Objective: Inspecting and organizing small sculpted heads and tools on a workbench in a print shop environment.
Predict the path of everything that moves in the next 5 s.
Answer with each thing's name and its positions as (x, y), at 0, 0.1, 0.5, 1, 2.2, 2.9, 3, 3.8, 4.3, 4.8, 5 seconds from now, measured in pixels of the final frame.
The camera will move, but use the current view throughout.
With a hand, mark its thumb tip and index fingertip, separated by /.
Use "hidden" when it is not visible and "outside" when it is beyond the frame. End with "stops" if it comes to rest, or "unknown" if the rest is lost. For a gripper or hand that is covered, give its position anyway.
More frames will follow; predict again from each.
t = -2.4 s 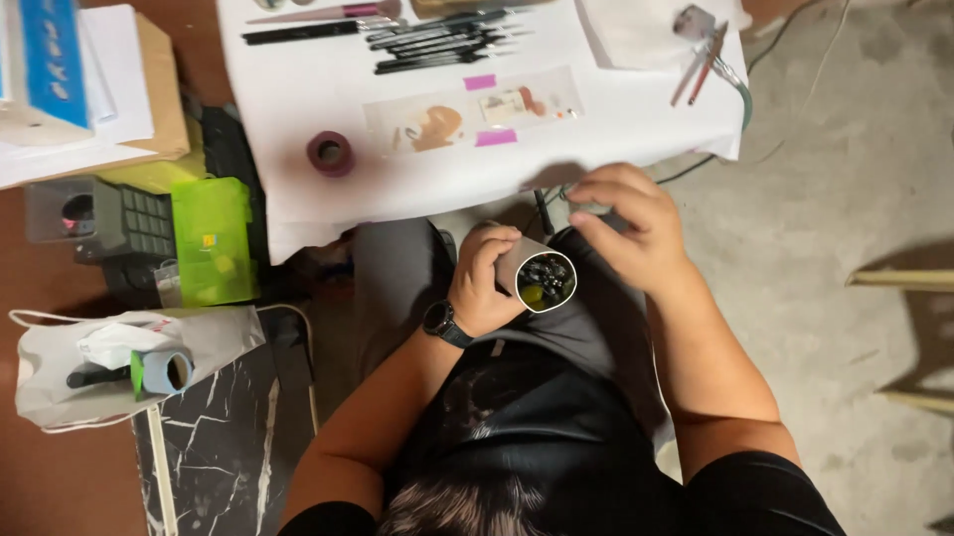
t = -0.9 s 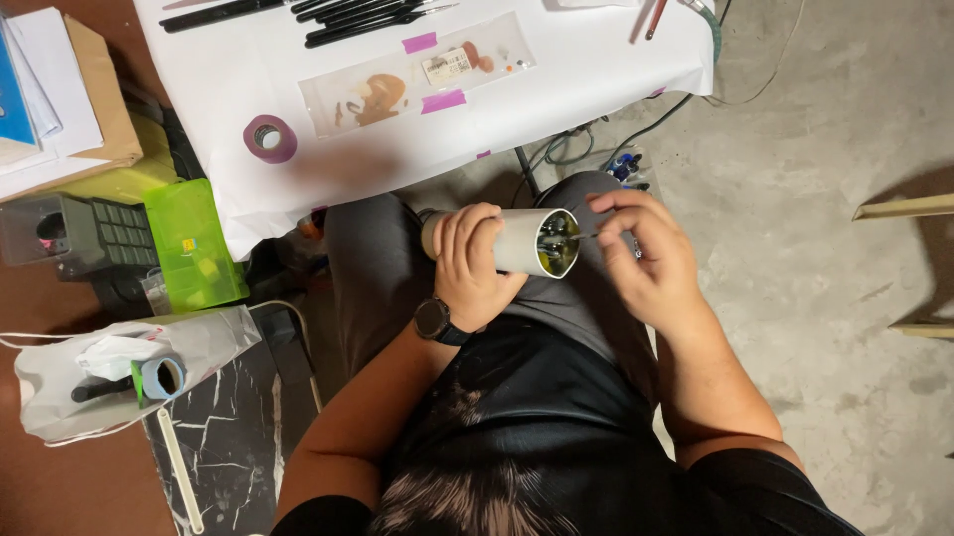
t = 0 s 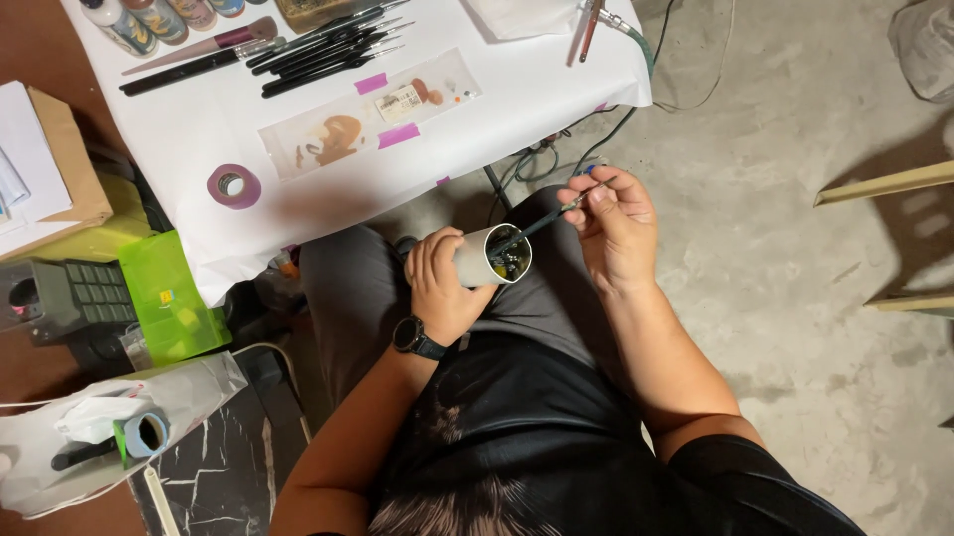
gray cylindrical brush tube: (483, 258) (483, 257) (490, 267) (484, 272) (178, 464) stops
dark green fine paintbrush: (549, 219) (549, 218) (547, 238) hidden hidden hidden hidden hidden hidden hidden hidden
purple masking tape roll: (232, 186) (232, 186) (232, 186) (232, 186) (232, 186) (232, 186) (232, 186) (235, 197) (53, 304) (14, 304) (7, 301)
left hand: (490, 260)/(461, 241) (490, 260)/(461, 241) (499, 266)/(461, 250) (500, 277)/(458, 253) (218, 430)/(163, 470) (349, 386)/(336, 356) (346, 341)/(327, 329) (267, 204)/(239, 193) (69, 294)/(33, 291) (15, 298)/outside outside
right hand: (595, 191)/(598, 174) (594, 193)/(599, 175) (568, 237)/(576, 224) (572, 218)/(575, 199) (496, 253)/(494, 244) (548, 239)/(558, 206) (548, 237)/(574, 194) (523, 202)/(535, 188) stops

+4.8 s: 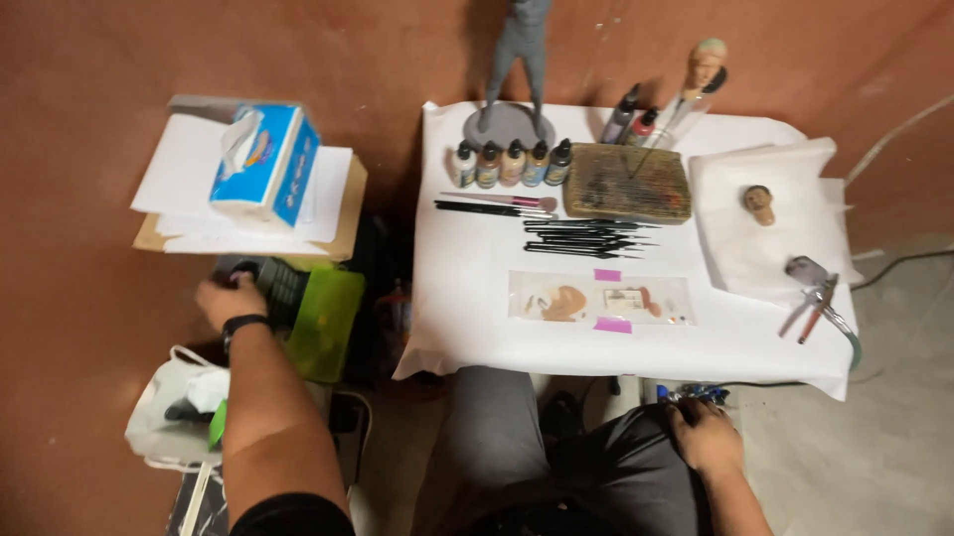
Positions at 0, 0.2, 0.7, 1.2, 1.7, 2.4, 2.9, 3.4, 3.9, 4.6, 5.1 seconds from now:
bunch of black detail brushes: (581, 238) (581, 238) (581, 238) (581, 238) (581, 238) (581, 238) (581, 238) (596, 233) (561, 243) (483, 254) (480, 266)
left hand: (241, 274)/(215, 280) (235, 284)/(232, 283) (391, 308)/(410, 307) (571, 339)/(569, 339) (586, 329)/(579, 360) (666, 405)/(680, 404) (618, 433)/(625, 413) (579, 250)/(579, 230) (538, 247)/(535, 249) (477, 278)/(468, 283) (492, 300)/(467, 258)
right hand: (671, 408)/(680, 401) (668, 407)/(675, 403) (657, 410)/(658, 409) (658, 401)/(660, 403) (604, 446)/(600, 439) (608, 431)/(602, 416) (594, 454)/(597, 467) (604, 420)/(598, 406) stops

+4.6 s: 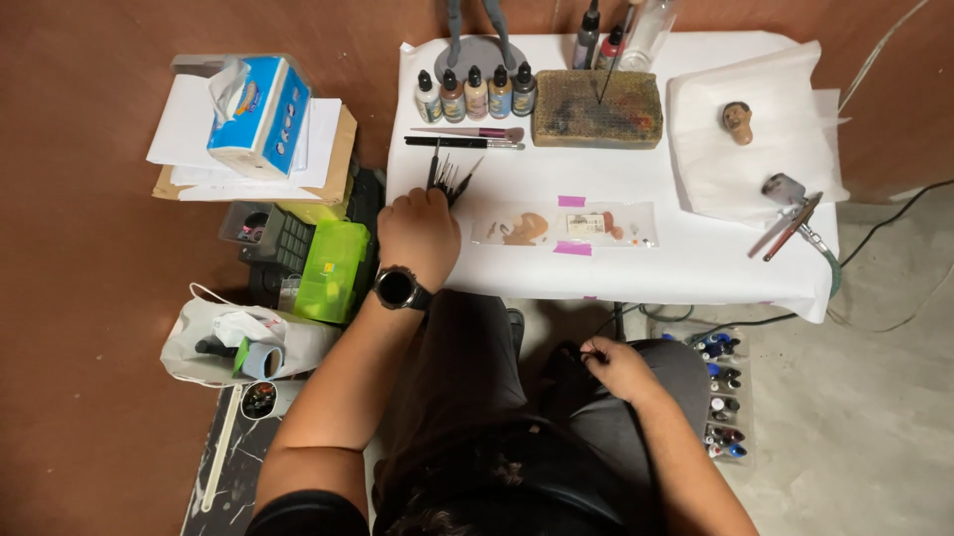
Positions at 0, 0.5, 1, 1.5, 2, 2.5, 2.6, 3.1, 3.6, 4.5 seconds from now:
left hand: (442, 212)/(433, 217) (455, 232)/(433, 193) (478, 243)/(461, 203) (479, 247)/(468, 202) (475, 250)/(463, 203) (474, 250)/(463, 203) (474, 251)/(461, 204) (467, 250)/(454, 195) (466, 382)/(476, 360) (434, 373)/(430, 376)
right hand: (587, 360)/(583, 350) (587, 362)/(584, 350) (586, 364)/(588, 349) (586, 364)/(589, 348) (586, 364)/(589, 349) (583, 359)/(582, 352) (583, 359)/(583, 352) (583, 364)/(578, 354) (584, 359)/(580, 348) (647, 365)/(674, 342)

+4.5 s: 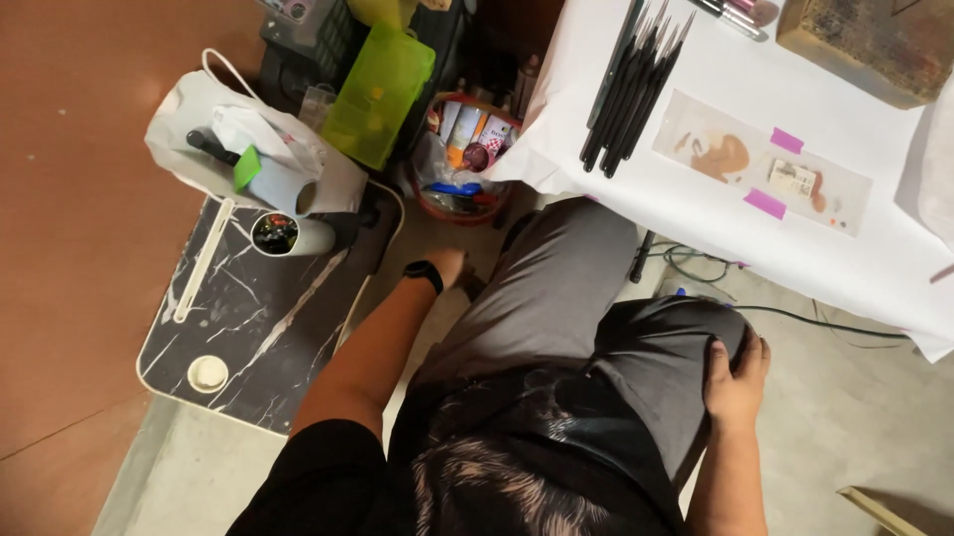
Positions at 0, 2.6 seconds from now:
left hand: (474, 270)/(464, 269) (476, 149)/(463, 128)
right hand: (720, 345)/(750, 329) (746, 375)/(749, 375)

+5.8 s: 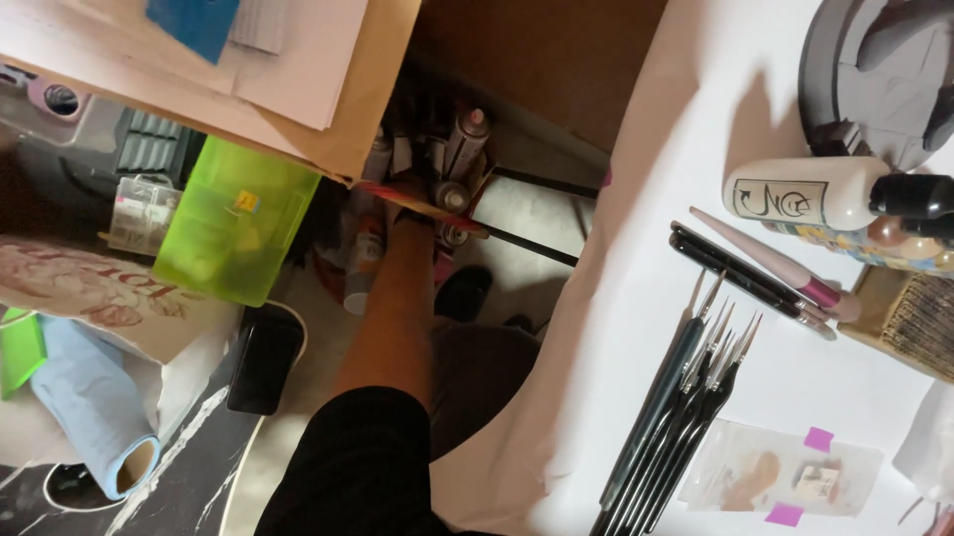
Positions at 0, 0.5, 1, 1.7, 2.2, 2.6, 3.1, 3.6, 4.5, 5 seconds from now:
left hand: (428, 187)/(412, 179) (414, 169)/(398, 172) (410, 179)/(378, 173) (351, 522)/(378, 469) outside outside outside outside/(667, 529) (611, 469)/(603, 454) (613, 478)/(600, 461)

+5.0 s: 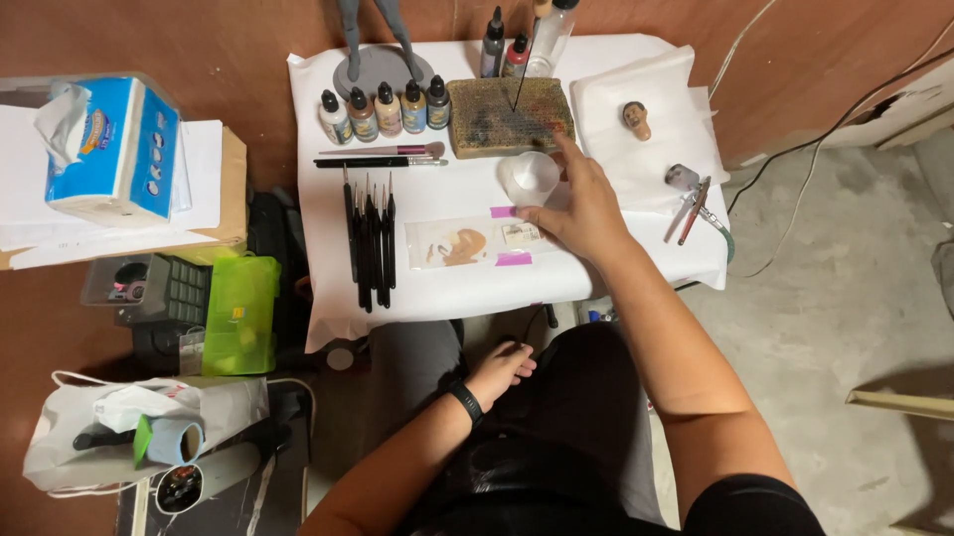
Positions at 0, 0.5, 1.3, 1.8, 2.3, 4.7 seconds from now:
clear plastic cup: (532, 179) (527, 179) (513, 173) (442, 184) (425, 178) (425, 178)
left hand: (528, 349)/(530, 353) (528, 351)/(530, 355) (529, 352)/(530, 357) (537, 350)/(535, 354) (486, 329)/(510, 314) (396, 396)/(385, 367)
right hand: (520, 215)/(560, 136) (528, 209)/(555, 130) (513, 203)/(539, 126) (444, 216)/(449, 143) (472, 347)/(462, 316) (626, 414)/(610, 419)

